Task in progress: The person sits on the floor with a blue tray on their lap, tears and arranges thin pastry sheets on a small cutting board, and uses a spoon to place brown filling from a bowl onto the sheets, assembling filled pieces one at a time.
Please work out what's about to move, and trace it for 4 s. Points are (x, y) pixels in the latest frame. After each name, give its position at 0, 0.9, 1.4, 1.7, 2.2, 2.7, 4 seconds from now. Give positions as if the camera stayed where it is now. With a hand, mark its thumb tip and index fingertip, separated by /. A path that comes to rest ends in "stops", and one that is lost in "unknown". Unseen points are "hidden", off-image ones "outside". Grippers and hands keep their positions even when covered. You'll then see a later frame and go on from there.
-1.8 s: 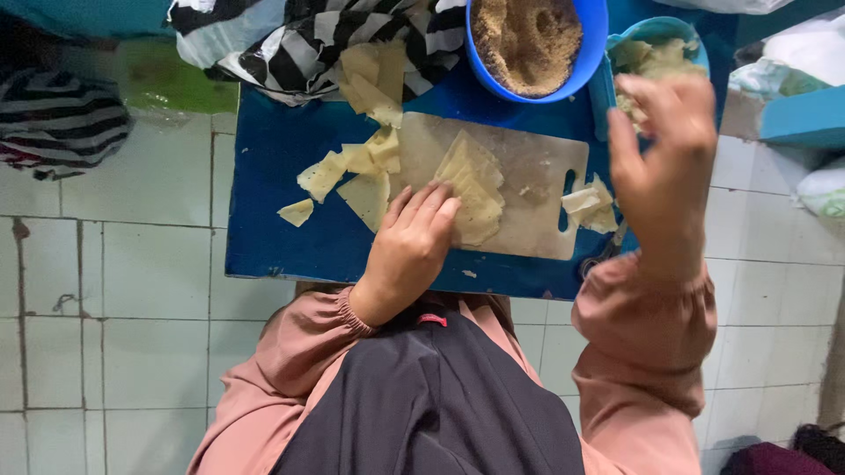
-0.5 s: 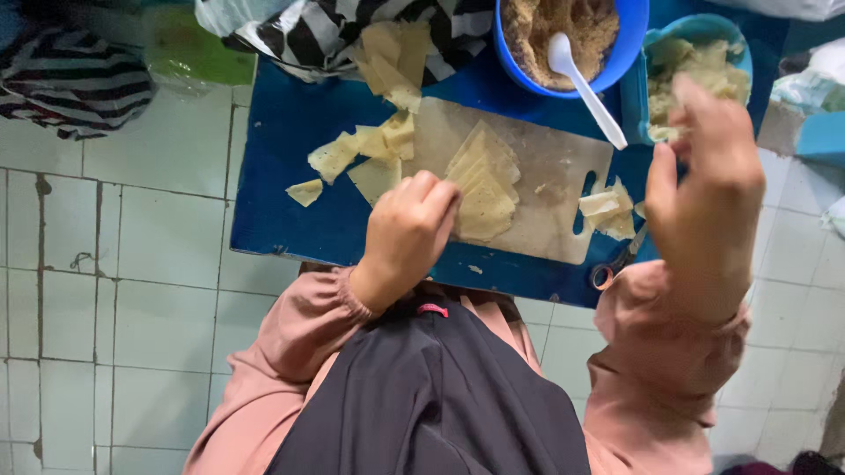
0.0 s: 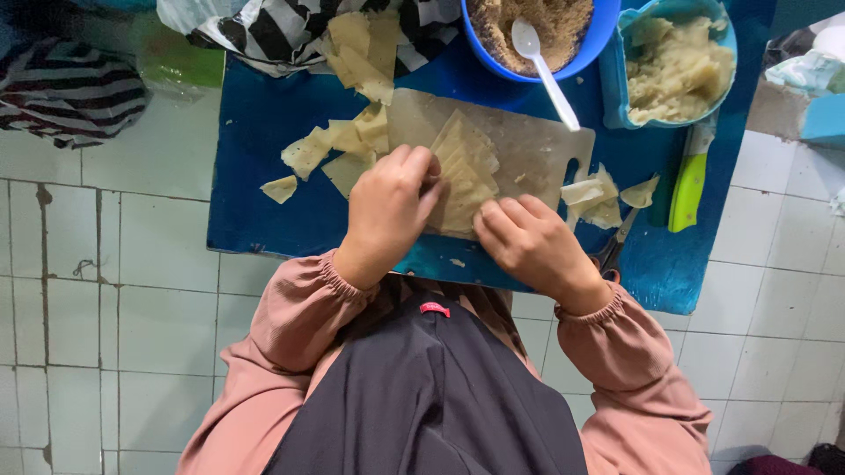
white plastic spoon: (544, 73) (544, 73) (544, 73) (544, 73) (544, 73) (544, 73) (582, 49)
triangular pastry sheet: (465, 205) (465, 205) (477, 221) (541, 231) (544, 235) (544, 235) (551, 233)
small pastry scrap: (280, 189) (280, 189) (280, 189) (280, 189) (299, 186) (373, 211) (528, 230)
left hand: (445, 186)/(433, 180) (439, 199)/(432, 198) (445, 198)/(433, 197) (424, 205)/(424, 197) (274, 204)/(265, 203) (392, 249)/(385, 241) (508, 275)/(525, 266)
right hand: (495, 239)/(482, 217) (525, 267)/(502, 234) (520, 261)/(508, 244) (568, 263)/(553, 243) (563, 260)/(563, 242) (648, 290)/(664, 273) (643, 31)/(604, 53)

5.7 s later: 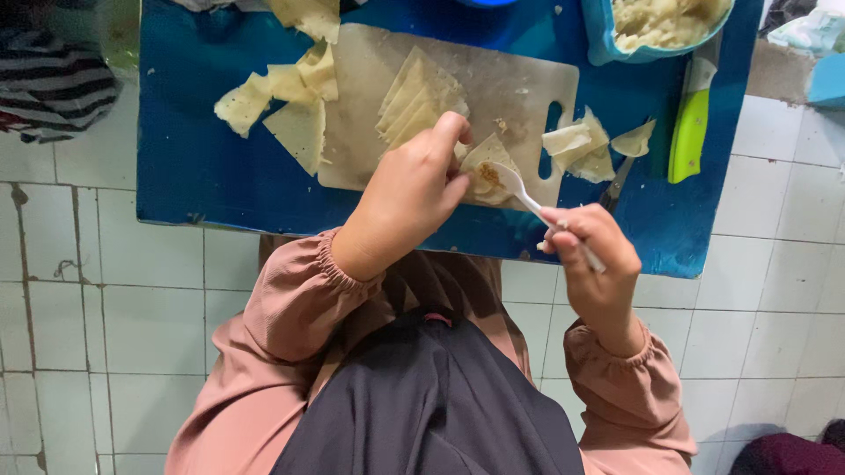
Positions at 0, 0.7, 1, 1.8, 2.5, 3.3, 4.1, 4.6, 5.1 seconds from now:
white plastic spoon: (539, 210) (632, 36) outside stops
triangular pastry sheet: (490, 172) (497, 174) (493, 170) (489, 161) (486, 159) (496, 157) (485, 159) (483, 143) hidden
left hand: (466, 177)/(463, 139) (476, 180)/(479, 150) (469, 186)/(469, 173) (476, 180)/(477, 151) (472, 186)/(468, 175) (463, 162)/(469, 149) (453, 184)/(467, 145) (382, 129)/(403, 55) (382, 106)/(372, 91)
right hand: (555, 235)/(552, 217) (640, 71)/(654, 82) unknown

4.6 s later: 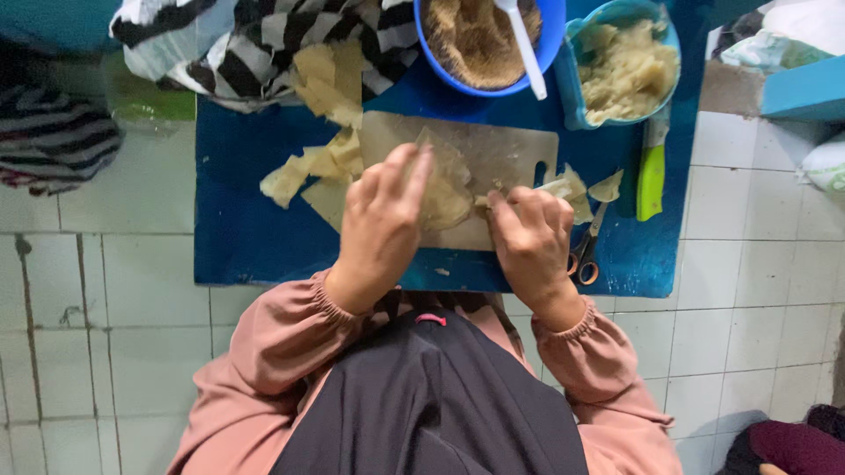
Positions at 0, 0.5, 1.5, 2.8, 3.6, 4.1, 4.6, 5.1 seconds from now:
white plastic spoon: (523, 42) (523, 42) (523, 42) (578, 96) (483, 252) hidden hidden hidden
triangular pastry sheet: hidden (437, 197) (437, 197) (488, 220) (475, 221) (476, 225) (480, 223) (474, 220)
left hand: (408, 202)/(425, 149) (406, 184)/(399, 174) (441, 220)/(437, 211) (465, 230)/(465, 216) (460, 232)/(457, 219) (458, 236)/(457, 225) (468, 242)/(464, 236) (463, 239)/(466, 225)

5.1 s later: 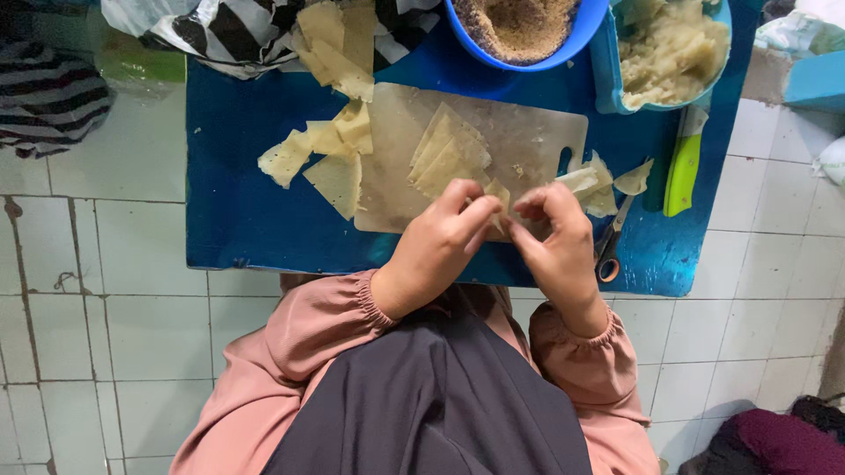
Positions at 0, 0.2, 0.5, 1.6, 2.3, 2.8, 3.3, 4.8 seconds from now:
left hand: (486, 226)/(490, 212) (482, 234)/(487, 224) (482, 240)/(484, 226) (478, 214)/(477, 205) (476, 235)/(475, 228) (462, 245)/(480, 209) (425, 206)/(451, 159) (425, 189)/(431, 152)
right hand: (505, 221)/(520, 207) (514, 239)/(510, 222) (507, 223)/(511, 218) (506, 210)/(517, 209) (497, 240)/(504, 229) (511, 245)/(508, 218) (503, 223)/(506, 194) outside

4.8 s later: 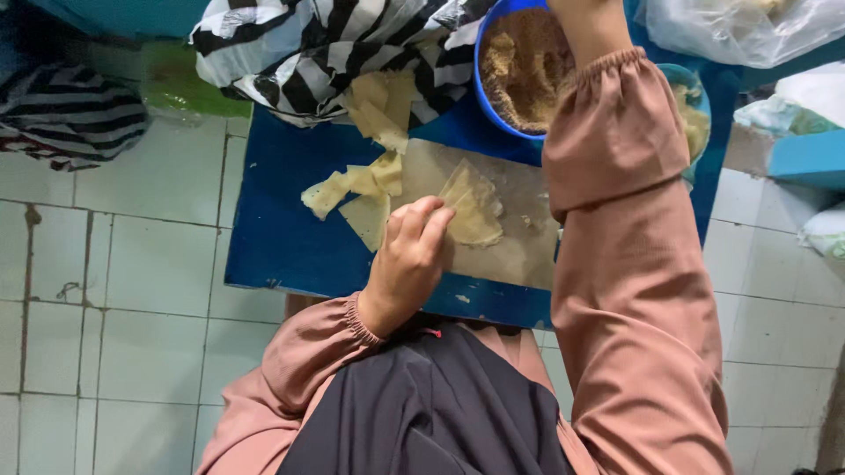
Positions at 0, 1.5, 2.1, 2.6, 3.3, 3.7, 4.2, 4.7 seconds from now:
white plastic spoon: hidden (573, 105) (573, 105) (571, 96) (601, 215) (552, 279) (597, 227) (561, 110)
triangular pastry sheet: (473, 215) (475, 209) (514, 246) (521, 251) stops
left hand: (440, 237)/(449, 206) (449, 199)/(439, 196) (461, 223)/(455, 220) (488, 252)/(494, 244) (480, 255)/(490, 233) (483, 259)/(495, 232) (496, 264)/(509, 232) (492, 265)/(507, 245)
right hand: (564, 30)/(565, 20) (512, 246)/(504, 228) (577, 254)/(575, 231) (607, 71)/(598, 74) (667, 217)/(642, 217) (597, 306)/(579, 291) (659, 239)/(630, 234) (591, 158)/(611, 151)

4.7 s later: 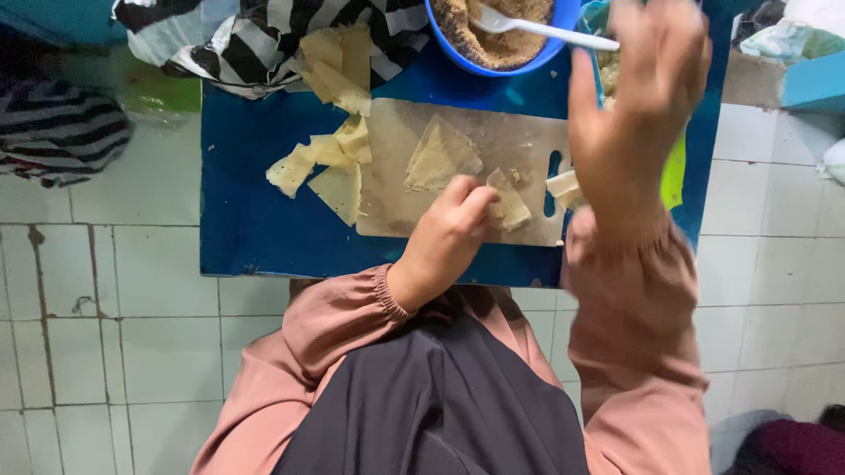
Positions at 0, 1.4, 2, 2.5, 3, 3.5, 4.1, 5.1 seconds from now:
left hand: (484, 218)/(496, 194) (487, 219)/(499, 185) (477, 229)/(485, 215) (472, 215)/(479, 205) (481, 209)/(480, 200) (477, 216)/(467, 208) (476, 223)/(487, 188) (416, 146)/(406, 140)
right hand: (577, 80)/(598, 68) (511, 224)/(505, 206) (507, 213)/(512, 209) (502, 208)/(509, 200) (501, 215)/(505, 204) (500, 218)/(506, 214) (501, 221)/(503, 199) unknown

